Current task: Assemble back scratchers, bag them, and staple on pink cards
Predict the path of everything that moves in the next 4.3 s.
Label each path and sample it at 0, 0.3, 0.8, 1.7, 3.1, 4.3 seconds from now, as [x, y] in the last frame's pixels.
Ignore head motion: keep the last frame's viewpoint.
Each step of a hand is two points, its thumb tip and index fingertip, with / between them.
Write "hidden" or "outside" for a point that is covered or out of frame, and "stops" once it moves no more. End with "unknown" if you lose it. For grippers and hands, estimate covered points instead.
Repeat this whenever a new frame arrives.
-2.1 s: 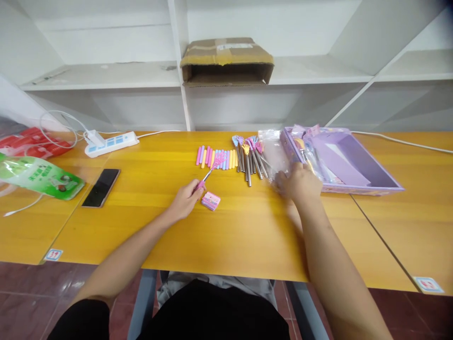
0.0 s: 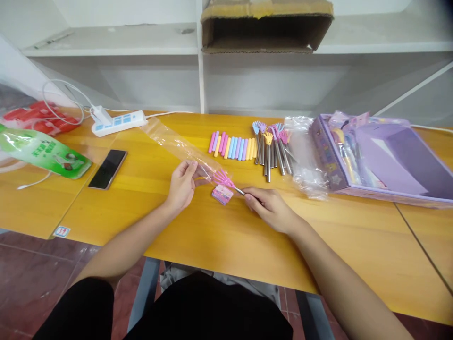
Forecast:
pink back scratcher: [240, 191] [237, 191] [222, 181] [215, 177] [218, 176] [222, 170]
clear plastic bag: [180, 151] [191, 153] [187, 154] [199, 162] [216, 172] [218, 164]
left hand: [199, 161]/[197, 169] [214, 173]/[211, 175] [204, 165]/[199, 169] [216, 176]/[214, 178] [233, 200]/[231, 197] [236, 206]/[231, 196]
right hand: [244, 195]/[241, 203] [241, 196]/[236, 178] [243, 196]/[236, 183] [236, 213]/[236, 195] [231, 210]/[230, 187] [233, 203]/[237, 204]

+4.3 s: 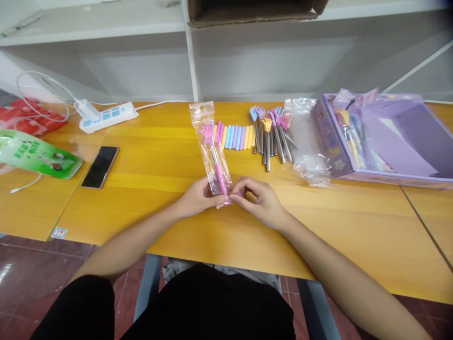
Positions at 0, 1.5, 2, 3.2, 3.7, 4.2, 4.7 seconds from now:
pink back scratcher: [217, 162] [221, 165] [206, 203] [225, 258] stops
clear plastic bag: [212, 156] [216, 155] [202, 194] [227, 247] stops
pink header card: [220, 186] [220, 186] [220, 186] [227, 182] [248, 196] [235, 193] [234, 195]
left hand: [233, 200]/[228, 189] [229, 200]/[237, 191] [192, 159]/[191, 160] [233, 200]/[230, 212] [232, 195]/[228, 206] [225, 190]/[231, 204] [231, 195]/[231, 212]
right hand: [230, 196]/[234, 197] [235, 193]/[237, 196] [226, 236]/[230, 234] [227, 183]/[234, 186] [251, 198]/[256, 200] [241, 198]/[232, 188] [241, 201]/[226, 191]

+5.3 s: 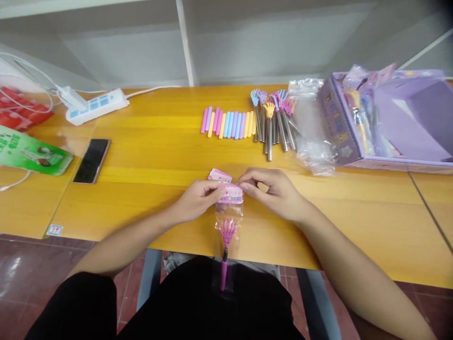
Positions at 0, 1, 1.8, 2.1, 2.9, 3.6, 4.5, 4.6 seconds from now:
pink back scratcher: [225, 254] [226, 254] [233, 254] [235, 252] [232, 244] [229, 242] [235, 198] [238, 196]
clear plastic bag: [226, 242] [227, 242] [234, 242] [236, 240] [233, 241] [229, 240] [230, 191] [230, 189]
pink header card: [230, 195] [231, 199] [235, 202] [236, 200] [232, 187] [228, 185] [199, 153] [196, 149]
left hand: [232, 190]/[234, 199] [230, 203]/[236, 194] [225, 196]/[227, 198] [234, 210]/[233, 184] [230, 198]/[232, 189] [231, 190]/[224, 182] [213, 168]/[198, 149] [206, 161]/[198, 150]
right hand: [240, 185]/[238, 190] [238, 183]/[240, 190] [242, 180]/[245, 189] [243, 178]/[248, 187] [233, 190]/[239, 186] [226, 191]/[235, 194] [229, 207]/[232, 198] [234, 202]/[235, 192]

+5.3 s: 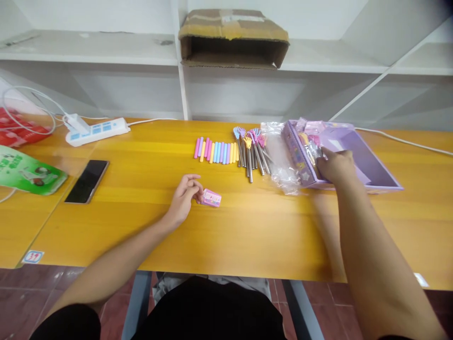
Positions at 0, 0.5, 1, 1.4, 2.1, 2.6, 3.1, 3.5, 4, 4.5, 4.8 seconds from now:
pink back scratcher: [291, 175] [327, 154] stops
clear plastic bag: [316, 149] [326, 150] stops
telescopic metal rod with pink claw: hidden hidden [263, 147] [266, 148] [287, 130] [265, 182] [252, 190] [253, 190] [250, 193] stops
pink handle grip: [197, 148] [197, 148] [197, 148] [197, 146] [191, 152] [204, 187] [207, 196] [204, 191] [202, 196] stops
left hand: [198, 187]/[199, 179] [207, 198]/[209, 190] [193, 147]/[190, 143] [194, 149]/[191, 144] [191, 153]/[189, 157] [202, 188]/[208, 185] [203, 197]/[211, 194] [200, 195]/[209, 188] [200, 199]/[211, 191] [200, 201]/[213, 194] [200, 201]/[213, 194]
right hand: [319, 155]/[319, 150] [274, 157]/[271, 158] [249, 152]/[251, 153] [261, 148]/[263, 151] [277, 140]/[278, 143] [268, 174]/[259, 182] [264, 179]/[252, 187] [264, 183]/[251, 188] [260, 185]/[245, 192] [258, 188]/[241, 194] [256, 189]/[238, 194]

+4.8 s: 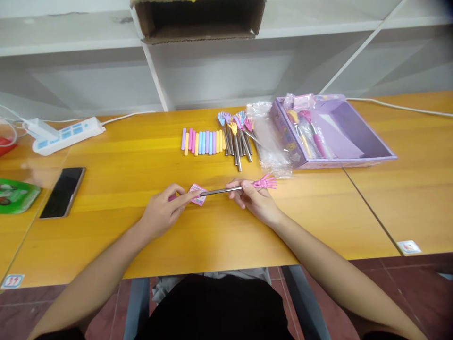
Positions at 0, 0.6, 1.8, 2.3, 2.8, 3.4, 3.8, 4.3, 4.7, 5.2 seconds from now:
telescopic metal rod with pink claw: [236, 189] [220, 177] [219, 182] [222, 180] [225, 179] [221, 185] [217, 187] [217, 193] stops
pink handle grip: [184, 196] [170, 188] [169, 186] [172, 183] [174, 181] [178, 188] [177, 190] [187, 195] stops
left hand: [185, 200]/[199, 192] [172, 188]/[184, 180] unknown
right hand: [242, 181]/[225, 188] [240, 183]/[243, 159] [241, 183]/[235, 184] [241, 182]/[236, 182] [243, 181]/[238, 181] [238, 184]/[235, 186] [234, 187]/[231, 190] [225, 194]/[221, 196] [222, 198]/[217, 199] [221, 198]/[217, 198]

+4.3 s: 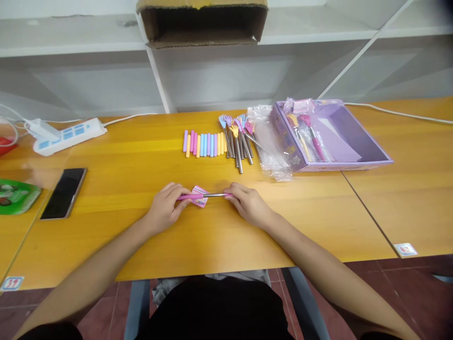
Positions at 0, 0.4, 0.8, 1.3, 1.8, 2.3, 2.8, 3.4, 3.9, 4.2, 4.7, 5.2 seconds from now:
telescopic metal rod with pink claw: [219, 195] [219, 198] [218, 197] [219, 196] [219, 198] [219, 197] [234, 184] [242, 197] [243, 195] [246, 194] [240, 193] [215, 203]
pink handle grip: [189, 196] [191, 199] [191, 198] [192, 201] [189, 201] [190, 201] [140, 194] [126, 202] [124, 202] [131, 206] [143, 207] [186, 207]
left hand: [191, 198]/[192, 196] [192, 200]/[193, 198] [192, 199]/[195, 196] [205, 205]/[208, 197] [204, 206]/[207, 199] [194, 206]/[204, 202] [136, 197]/[159, 188] [125, 207]/[143, 198] [131, 206]/[143, 199] [134, 208]/[149, 201] [151, 208]/[162, 202] [192, 209]/[200, 204]
right hand: [227, 196]/[223, 197] [224, 200]/[219, 201] [223, 199]/[219, 200] [226, 199]/[219, 192] [225, 200]/[230, 200] [241, 198]/[239, 196] [306, 183]/[303, 178] [323, 195]/[322, 194] [329, 195]/[326, 199] [333, 193]/[329, 194] [308, 187]/[307, 190] [230, 208]/[233, 211]

